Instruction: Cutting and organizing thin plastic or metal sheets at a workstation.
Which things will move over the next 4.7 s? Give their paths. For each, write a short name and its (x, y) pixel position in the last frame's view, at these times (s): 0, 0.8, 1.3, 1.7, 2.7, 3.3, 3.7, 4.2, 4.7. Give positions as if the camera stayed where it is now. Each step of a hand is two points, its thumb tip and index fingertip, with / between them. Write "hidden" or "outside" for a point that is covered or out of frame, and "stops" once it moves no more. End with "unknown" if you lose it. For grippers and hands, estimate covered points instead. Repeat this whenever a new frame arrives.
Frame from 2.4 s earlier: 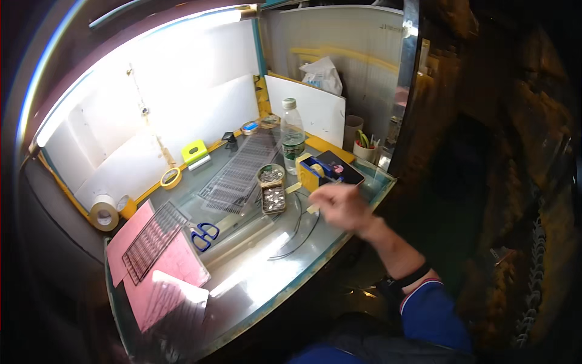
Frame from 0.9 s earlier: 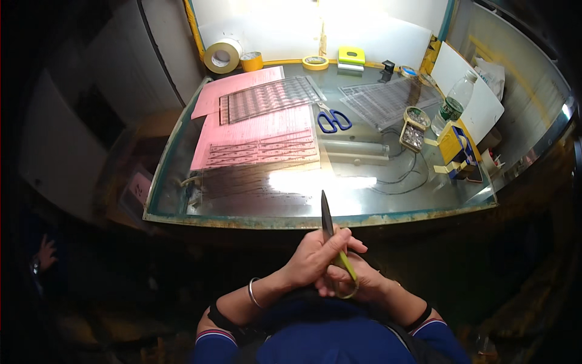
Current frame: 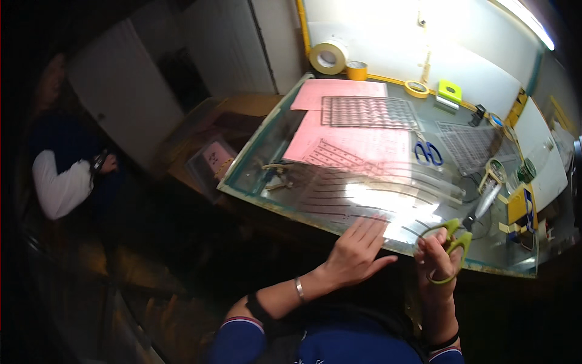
green-handled scissors: (462, 229) (421, 304) (413, 293) (413, 292) (409, 300) (411, 296) (415, 294) (420, 292) (426, 290)
clear film sheet with dark stripes: (368, 200) (364, 223) (369, 223) (371, 225) (360, 224) (362, 230) (360, 238) (362, 247) (363, 250)
left hand: (393, 257)/(388, 228) (406, 265)/(408, 272) (418, 270)/(418, 274) (418, 272)/(418, 275) (408, 277)/(405, 281) (405, 287)/(401, 291) (401, 298)/(397, 302) (400, 310)/(394, 316) (394, 320)/(386, 325)
right hand: (428, 240)/(438, 238) (414, 310)/(397, 305) (408, 298)/(390, 296) (409, 296)/(390, 297) (399, 309)/(394, 318) (398, 300)/(399, 312) (403, 298)/(400, 312) (408, 296)/(404, 311) (413, 293)/(407, 307)

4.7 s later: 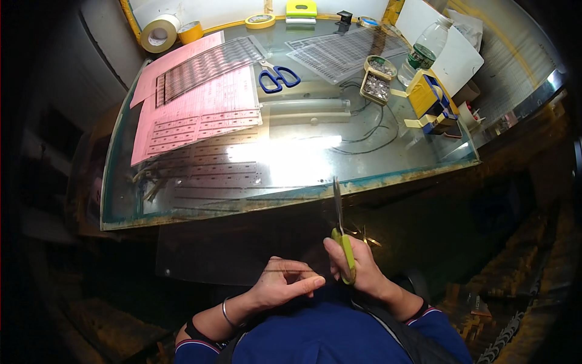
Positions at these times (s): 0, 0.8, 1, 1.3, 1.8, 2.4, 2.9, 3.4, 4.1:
green-handled scissors: (342, 231) (374, 233) (378, 220) (340, 251) (327, 246) (328, 243) (325, 240) (319, 241) (325, 239)
clear film sheet with dark stripes: (246, 220) (223, 212) (216, 201) (220, 199) (222, 201) (219, 200) (213, 198) (218, 201) (229, 215)
left hand: (322, 282)/(317, 288) (285, 293)/(279, 294) (278, 277)/(273, 283) (277, 237)/(284, 249) (281, 243)/(285, 253) (284, 242)/(287, 249) (292, 229)/(296, 237) (300, 227)/(305, 235) (314, 242)/(318, 255)
right hand: (326, 242)/(331, 258) (368, 249)/(389, 259) (367, 238)/(381, 249) (345, 266)/(351, 271) (328, 261)/(341, 269) (327, 262)/(347, 267) (316, 256)/(337, 268) (308, 254)/(319, 267) (313, 255)/(318, 260)

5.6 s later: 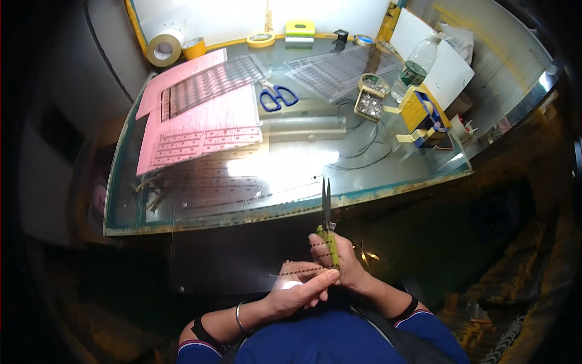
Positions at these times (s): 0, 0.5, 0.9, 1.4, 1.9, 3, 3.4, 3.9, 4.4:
green-handled scissors: (327, 227) (339, 228) (400, 203) (351, 212) (348, 231) (336, 252) (327, 256) stops
clear film sheet with dark stripes: (255, 229) (272, 228) (253, 220) (226, 204) (221, 201) (223, 206) stops
left hand: (334, 273)/(336, 285) (341, 280)/(351, 290) (315, 288)/(311, 298) (157, 205)/(157, 207) (289, 239)/(300, 248) (285, 241)/(291, 245) (282, 252)/(288, 257) stops
right hand: (312, 240)/(317, 249) (319, 237)/(316, 241) (373, 210)/(365, 215) (324, 229)/(330, 233) (337, 238)/(319, 244) (330, 263)/(330, 276) (328, 268)/(340, 277) (326, 269)/(340, 277) (324, 273)/(346, 278)

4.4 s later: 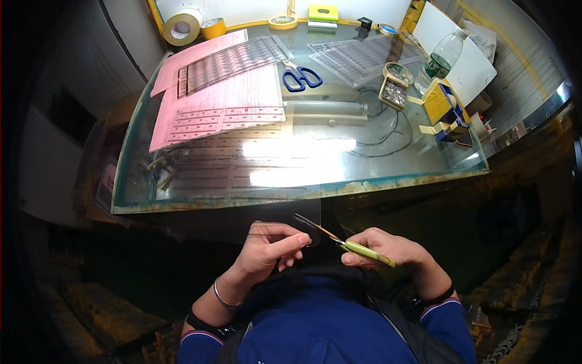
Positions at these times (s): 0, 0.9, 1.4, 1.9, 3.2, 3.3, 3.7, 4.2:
green-handled scissors: (344, 242) (332, 244) (335, 241) (339, 238) (349, 210) (352, 213) (402, 192) (359, 216)
clear film sheet with dark stripes: (241, 187) (240, 197) (247, 204) (255, 210) (295, 214) (296, 215) (263, 201) (264, 171)
left hand: (304, 235)/(308, 242) (315, 227)/(321, 231) (324, 239)/(330, 244) (332, 249)/(338, 254) (363, 270)/(373, 282) (362, 271)/(372, 281) (306, 262)/(307, 272) (311, 212)/(319, 218)
right hand: (342, 261)/(361, 268) (321, 256)/(328, 264) (326, 257)/(329, 258) (329, 255)/(333, 257) (329, 215)/(324, 220) (343, 213)/(328, 221) (374, 202)/(368, 201) (343, 224)/(329, 232)

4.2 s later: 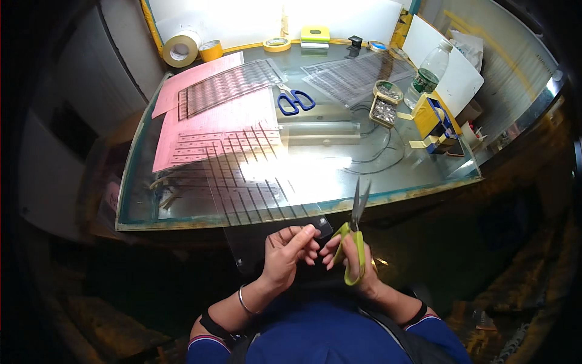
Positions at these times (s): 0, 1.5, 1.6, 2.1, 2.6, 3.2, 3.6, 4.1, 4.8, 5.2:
green-handled scissors: (354, 231) (340, 255) (351, 251) (356, 238) (355, 241) (353, 239) (348, 252) (338, 252) (345, 251) (344, 262)
clear film sheet with dark stripes: (264, 191) (273, 201) (271, 191) (231, 135) stops
clear film sheet with lines and dots: (232, 177) (232, 177) (232, 177) (232, 177) (226, 185) (189, 135) (246, 192) (266, 194) (253, 199) (247, 208)
left hand: (308, 229)/(317, 234) (320, 233)/(326, 238) (307, 246)/(310, 252) (166, 173)/(172, 173) (254, 230)/(256, 221) (167, 233)/(162, 217) (320, 266)/(318, 254) (331, 222)/(336, 228) (308, 236)/(309, 241) (301, 252)/(302, 257)
right hand: (339, 239)/(327, 247) (335, 264)/(319, 277) (350, 261)/(334, 275) (347, 247)/(335, 254) (342, 251)/(331, 259) (339, 249)/(331, 253) (334, 264)/(326, 261) (325, 262)/(314, 259) (336, 263)/(335, 271) (342, 273)/(353, 285)

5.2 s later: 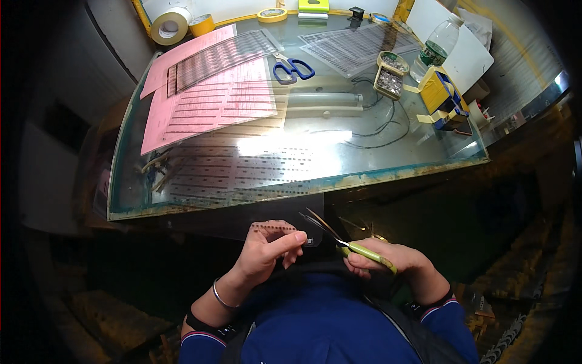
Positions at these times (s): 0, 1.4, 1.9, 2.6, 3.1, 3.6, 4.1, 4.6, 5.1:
green-handled scissors: (347, 245) (333, 239) (340, 234) (348, 224) (356, 205) (432, 194) (379, 203) (362, 220) (366, 233)
clear film sheet with lines and dots: (241, 187) (240, 193) (251, 203) (265, 214) (292, 209) (274, 206) (217, 158) (231, 164) (237, 173)
left hand: (301, 235)/(302, 240) (315, 223)/(322, 227) (330, 236)/(336, 247) (344, 257)/(348, 266) (364, 261)/(372, 275) (347, 277)/(346, 285) (148, 179)/(137, 168) (281, 236)/(275, 209) (295, 211)/(303, 213)
right hand: (346, 258)/(357, 270) (324, 252)/(331, 265) (333, 252)/(334, 253) (332, 242)/(338, 244) (330, 218)/(330, 217) (402, 195)/(396, 196) (357, 211)/(354, 218) (345, 232)/(339, 236) (365, 250)/(372, 258)

